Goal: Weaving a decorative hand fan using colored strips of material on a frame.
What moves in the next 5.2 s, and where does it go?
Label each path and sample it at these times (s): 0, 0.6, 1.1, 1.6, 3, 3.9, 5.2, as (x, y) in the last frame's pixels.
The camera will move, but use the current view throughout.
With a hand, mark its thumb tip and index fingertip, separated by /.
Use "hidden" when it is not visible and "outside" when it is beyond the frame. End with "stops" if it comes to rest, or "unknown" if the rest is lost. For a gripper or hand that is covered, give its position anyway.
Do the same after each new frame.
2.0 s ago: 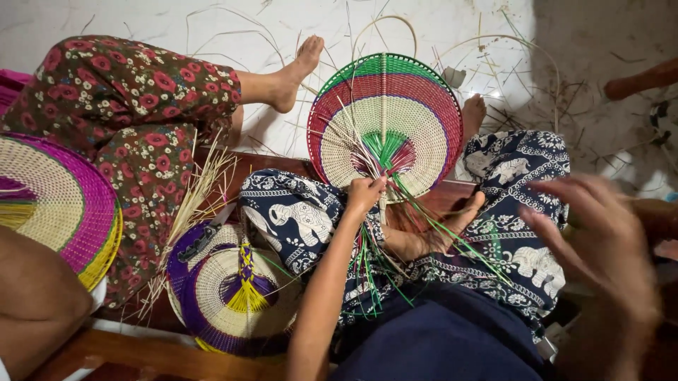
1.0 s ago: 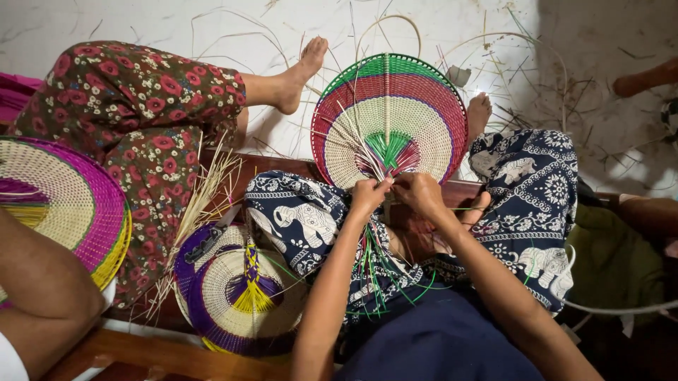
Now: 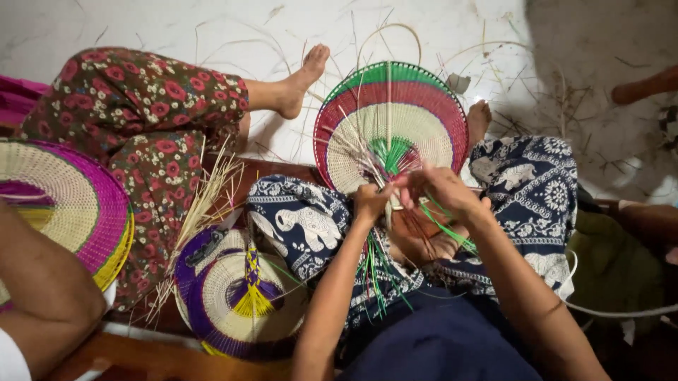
left hand: (394, 185)/(385, 198) (390, 184)/(384, 196) (383, 189)/(382, 196) (392, 187)/(383, 197) (390, 199)/(388, 199) stops
right hand: (419, 157)/(397, 190) (401, 196)/(417, 185) (400, 183)/(403, 172) (402, 203)/(407, 206) (394, 187)/(399, 191) (381, 175)/(387, 203) (399, 201)/(396, 206)

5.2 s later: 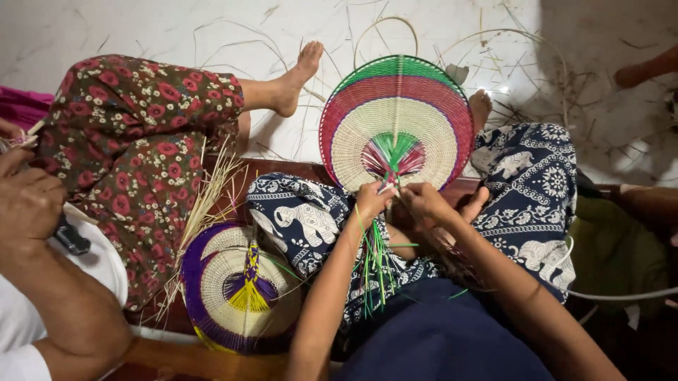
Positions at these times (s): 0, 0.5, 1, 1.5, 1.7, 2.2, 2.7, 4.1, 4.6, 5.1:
left hand: (396, 189)/(391, 193) (388, 182)/(388, 193) (391, 194)/(390, 201) (383, 184)/(384, 185) (384, 187)/(383, 189) (386, 186)/(386, 189) (385, 184)/(381, 188) (400, 209)/(409, 184) (423, 131)/(435, 108) (384, 178)/(382, 179)
right hand: (401, 193)/(399, 199) (394, 196)/(397, 198) (391, 200)/(398, 187) (391, 191)/(401, 188) (389, 196)/(398, 187) (391, 199)/(402, 185) (394, 192)/(400, 187) (390, 197)/(400, 198) (389, 189)/(405, 194) (391, 178)/(406, 199)

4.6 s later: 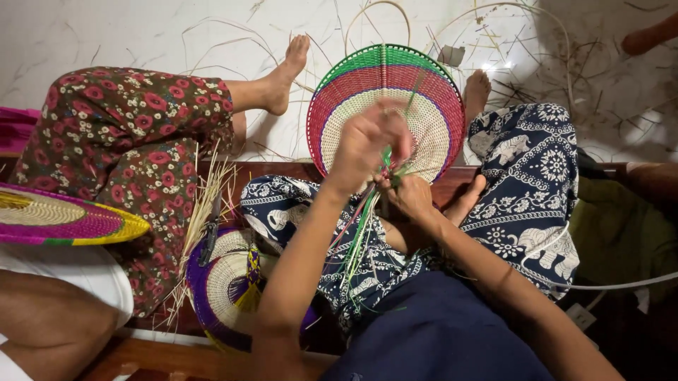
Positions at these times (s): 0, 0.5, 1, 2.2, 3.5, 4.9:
left hand: (398, 135)/(411, 108) (376, 175)/(375, 177) (368, 185)/(372, 189) (382, 189)/(378, 186) (374, 192)/(376, 195) (386, 195)/(379, 202)
right hand: (382, 187)/(400, 191) (383, 175)/(400, 195) (375, 181)/(395, 193) (388, 201)/(392, 200) (383, 194)/(381, 191) (380, 191)/(380, 191)

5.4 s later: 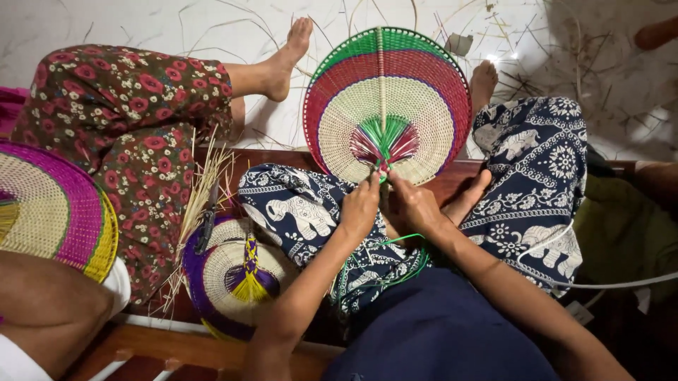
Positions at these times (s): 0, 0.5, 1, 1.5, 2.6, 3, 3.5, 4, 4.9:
left hand: (375, 191)/(377, 175) (376, 191)/(376, 181) (383, 185)/(379, 190) (382, 181)/(382, 182) (379, 179)/(376, 178) (374, 178)/(380, 173) (379, 173)/(380, 178) (382, 169)/(378, 180) (380, 177)/(374, 173)
right hand: (386, 215)/(386, 172) (392, 199)/(390, 175) (388, 201)/(389, 176) (387, 200)/(385, 174) (408, 209)/(404, 189) (382, 189)/(379, 188) (379, 180)/(381, 173) (391, 182)/(395, 183) (370, 148)/(377, 156)

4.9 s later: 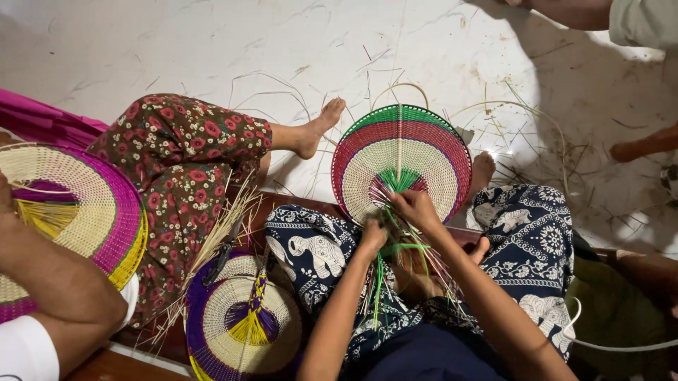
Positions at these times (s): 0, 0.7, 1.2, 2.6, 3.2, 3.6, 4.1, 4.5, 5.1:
right hand: (391, 198)/(395, 206) (398, 227)/(395, 216) (395, 221)/(396, 211) (386, 212)/(386, 207) (402, 222)/(405, 215) (409, 230)/(407, 218) (407, 232)/(403, 219) (413, 234)/(411, 241) (379, 263)/(377, 273)

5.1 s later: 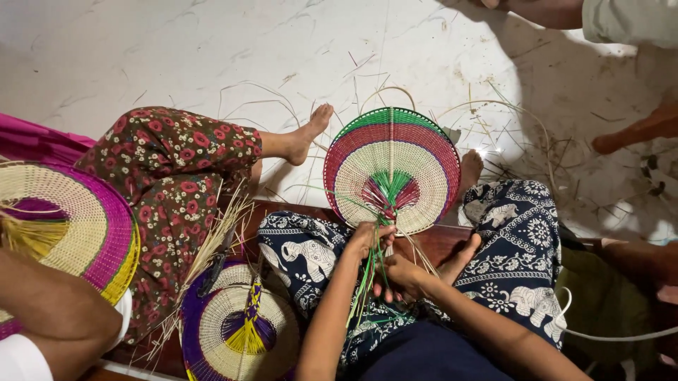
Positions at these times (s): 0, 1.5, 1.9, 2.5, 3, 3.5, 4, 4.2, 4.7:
left hand: (394, 226)/(391, 232) (390, 222)/(390, 230) (391, 228)/(388, 231) (389, 227)/(388, 231) stops
right hand: (376, 267)/(374, 277) (397, 228)/(397, 231) (392, 227)/(393, 227) (391, 236)/(393, 226) (389, 232)/(394, 228) (387, 229)/(396, 229) (389, 237)/(399, 227) stops

